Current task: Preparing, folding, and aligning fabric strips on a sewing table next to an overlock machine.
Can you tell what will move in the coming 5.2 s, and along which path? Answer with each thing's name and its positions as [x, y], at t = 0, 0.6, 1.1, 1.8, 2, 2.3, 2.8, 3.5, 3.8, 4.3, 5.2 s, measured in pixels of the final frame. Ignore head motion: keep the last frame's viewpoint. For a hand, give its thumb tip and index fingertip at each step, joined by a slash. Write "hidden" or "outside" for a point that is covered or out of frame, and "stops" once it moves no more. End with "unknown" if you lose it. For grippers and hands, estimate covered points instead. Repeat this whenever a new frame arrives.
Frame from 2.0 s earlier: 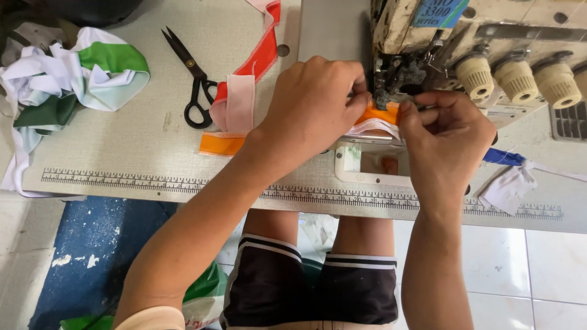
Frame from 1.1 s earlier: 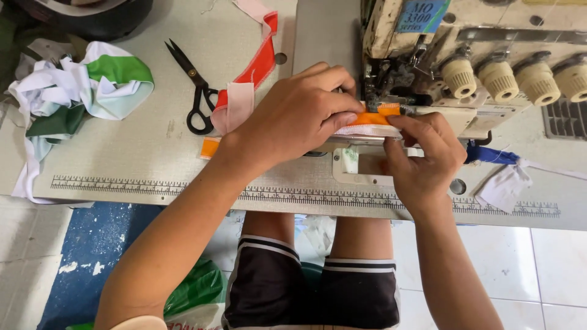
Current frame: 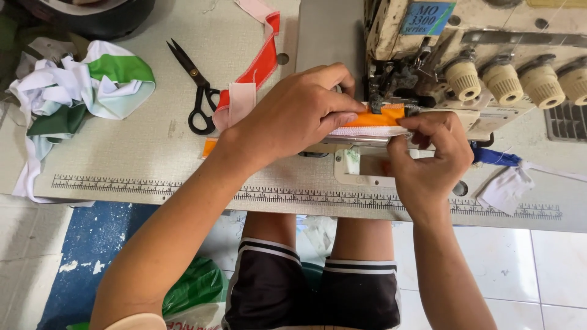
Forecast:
orange fabric strip: [367, 121] [367, 121] [365, 119] [359, 105] [359, 100] [359, 94] [351, 85] [335, 80] [331, 94] [370, 157] [421, 235]
small orange fabric scrap: hidden hidden hidden hidden hidden hidden [405, 160] [407, 196] stops
left hand: [349, 121]/[364, 109] [351, 119]/[364, 108] [352, 118]/[364, 106] [357, 103]/[363, 96] [359, 100]/[360, 97] [357, 95]/[357, 95] [348, 81]/[352, 80] [318, 76]/[328, 76] [319, 96]/[326, 85] [384, 194]/[400, 179] [479, 171]/[486, 157]
right hand: [406, 135]/[401, 124] [406, 135]/[401, 125] [405, 135]/[401, 125] [397, 128]/[397, 124] [395, 125]/[397, 125] [395, 125]/[397, 128] [413, 167]/[414, 175] [421, 189]/[425, 186] [426, 187]/[426, 185] [429, 182]/[427, 183] [444, 193]/[447, 207]

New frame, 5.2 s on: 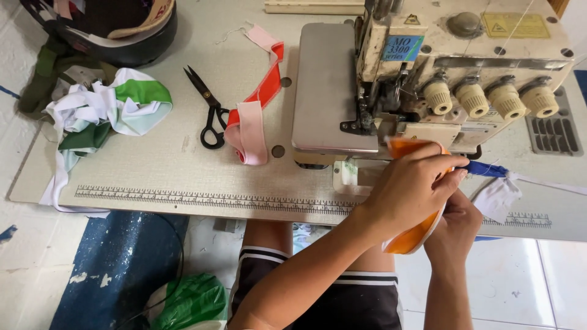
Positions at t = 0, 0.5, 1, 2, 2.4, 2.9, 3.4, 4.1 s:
orange fabric strip: [413, 234] [399, 231] [340, 191] [292, 210] [311, 201] [270, 209] [273, 170] [312, 238]
left hand: [459, 173]/[466, 161] [401, 240]/[413, 232] [259, 197]/[265, 179] [280, 223]/[276, 211] [254, 246]/[239, 230] [241, 208]/[257, 191] [290, 189]/[225, 127] [309, 248]/[311, 233]
right hand: [434, 197]/[437, 209] [432, 205]/[428, 189] [422, 171]/[431, 163] [293, 208]/[290, 202] [396, 178]/[386, 178] [319, 207]/[312, 178] [281, 166]/[282, 143] [380, 142]/[404, 96]

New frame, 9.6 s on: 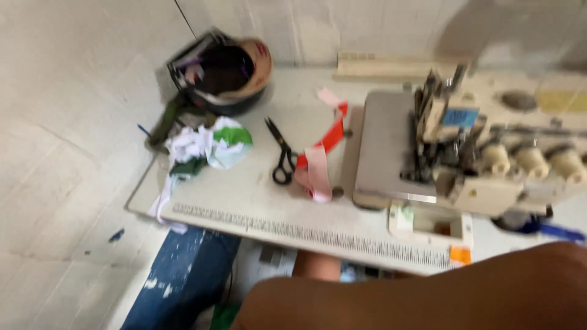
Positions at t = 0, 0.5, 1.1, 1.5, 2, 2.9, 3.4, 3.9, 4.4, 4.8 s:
red fabric strip: [318, 152] [318, 152] [318, 152] [318, 152] [316, 155] [324, 212] [359, 205] [420, 254] [391, 217] [385, 242]

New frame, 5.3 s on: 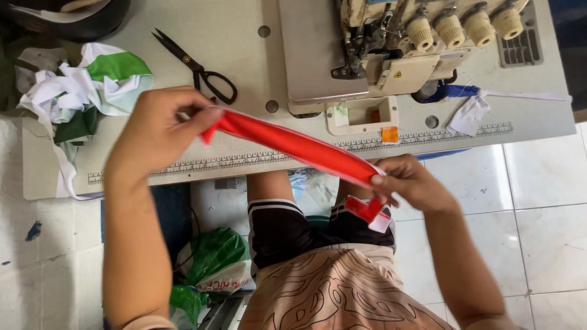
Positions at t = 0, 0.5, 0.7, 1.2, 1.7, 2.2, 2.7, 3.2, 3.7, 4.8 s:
red fabric strip: [298, 147] [288, 150] [274, 149] [241, 159] [237, 167] [241, 156] [212, 160] [236, 172] [219, 168] [205, 170]
black scissors: [198, 71] [198, 71] [198, 71] [198, 71] [198, 71] [198, 71] [198, 71] [198, 71] [198, 71] [260, 142]
left hand: [218, 115]/[222, 120] [143, 146]/[130, 170] [118, 154]/[112, 162] [82, 168]/[66, 161] [122, 181]/[90, 173] [103, 182]/[70, 168] [126, 179]/[111, 164] [214, 154]/[217, 150] [213, 159]/[219, 162] [221, 167]/[223, 160]
right hand: [376, 178]/[375, 189] [445, 161]/[429, 132] [460, 147]/[449, 140] [425, 129]/[428, 118] [305, 200]/[302, 166] [384, 175]/[392, 135] [420, 150]/[421, 142] [277, 177]/[273, 166] [242, 170]/[242, 151] [263, 169]/[259, 140]

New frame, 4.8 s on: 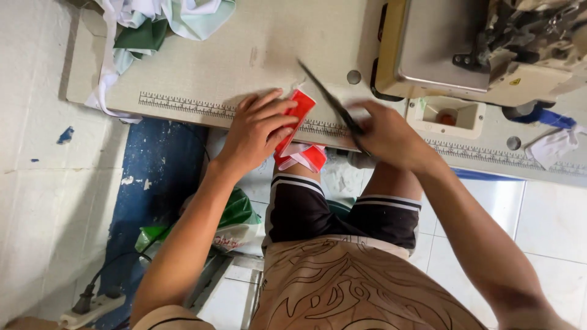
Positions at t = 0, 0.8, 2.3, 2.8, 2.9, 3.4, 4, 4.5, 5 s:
red fabric strip: [292, 124] [294, 119] [293, 120] [293, 119] [292, 119] [293, 121] [287, 120] [292, 141] [370, 177]
black scissors: [341, 112] [344, 145] [335, 135] [328, 129] [329, 130] [322, 122] [321, 78] [310, 37] [358, 86]
left hand: [292, 126]/[295, 119] [291, 127]/[296, 121] [288, 125]/[294, 122] [286, 123]/[294, 122] [286, 124]/[294, 122] [287, 124]/[293, 123] [293, 122]/[285, 100] [281, 118]/[277, 115] [370, 191]/[381, 172]
right hand: [343, 141]/[343, 109] [345, 175]/[351, 156] [340, 170]/[350, 158] [328, 166]/[343, 157] [330, 166]/[344, 158] [324, 158]/[340, 147] [317, 114]/[338, 78] [313, 74]/[320, 51] [356, 187]/[359, 160]

